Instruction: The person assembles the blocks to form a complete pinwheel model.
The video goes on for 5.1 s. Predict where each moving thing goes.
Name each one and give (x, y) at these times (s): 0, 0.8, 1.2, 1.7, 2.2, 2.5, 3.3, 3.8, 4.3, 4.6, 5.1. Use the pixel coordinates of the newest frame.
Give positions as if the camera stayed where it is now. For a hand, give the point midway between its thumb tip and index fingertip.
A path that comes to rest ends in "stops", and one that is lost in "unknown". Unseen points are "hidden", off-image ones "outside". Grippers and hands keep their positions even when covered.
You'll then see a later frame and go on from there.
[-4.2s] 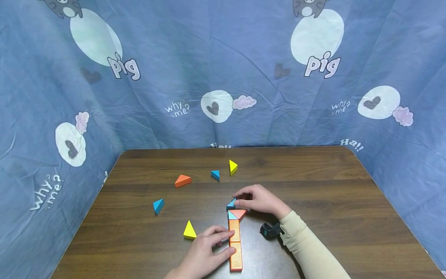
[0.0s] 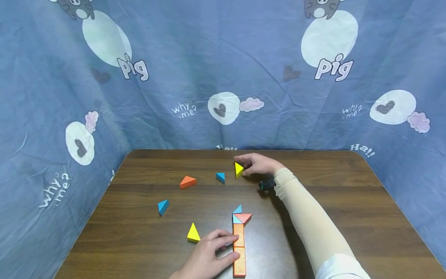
yellow triangle block: (238, 170) (239, 171) (239, 171) (241, 172) (240, 176) (237, 178) (232, 195) (232, 199) (232, 200) (233, 201) (234, 203)
right hand: (232, 166) (234, 168) (235, 168) (237, 169) (234, 172) (232, 175) (226, 191) (225, 194) stops

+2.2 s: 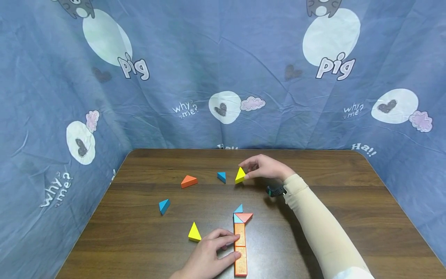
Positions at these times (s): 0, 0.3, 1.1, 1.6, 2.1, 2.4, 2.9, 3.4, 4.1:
yellow triangle block: (240, 175) (238, 178) (233, 194) (233, 198) (233, 199) (234, 201) stops
right hand: (235, 172) (233, 174) (227, 190) (226, 194) stops

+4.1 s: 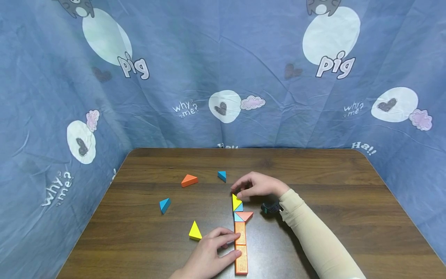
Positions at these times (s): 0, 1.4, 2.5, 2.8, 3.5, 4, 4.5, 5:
left hand: (234, 242) (235, 242) (211, 172) stops
right hand: (229, 193) (237, 238) stops

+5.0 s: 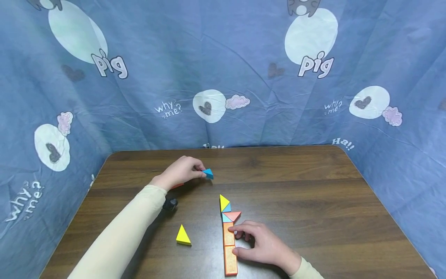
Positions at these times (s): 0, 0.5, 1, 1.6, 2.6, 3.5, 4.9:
small blue triangle block: (208, 174) (209, 180) (212, 192) (214, 202) (218, 206) stops
left hand: (199, 174) (199, 181) (203, 193) (205, 202) (208, 207) (209, 205) (175, 175)

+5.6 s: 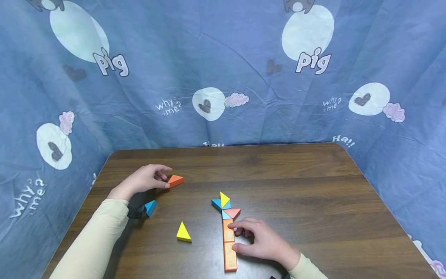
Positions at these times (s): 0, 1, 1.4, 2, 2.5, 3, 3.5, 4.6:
orange-red triangle block: (175, 181) (175, 179) (175, 179) (177, 177) (190, 185) (202, 198) (205, 203) (209, 204)
left hand: (164, 177) (166, 180) (166, 180) (168, 179) (181, 186) (194, 199) (196, 203) (200, 204)

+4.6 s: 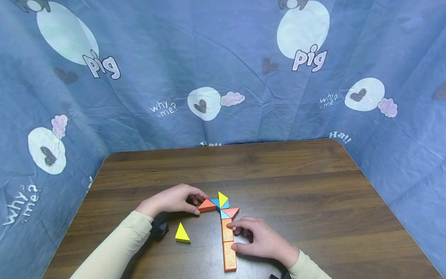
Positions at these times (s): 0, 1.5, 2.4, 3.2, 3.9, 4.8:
left hand: (198, 206) (199, 207) (167, 183) (141, 202) (141, 210) (141, 207)

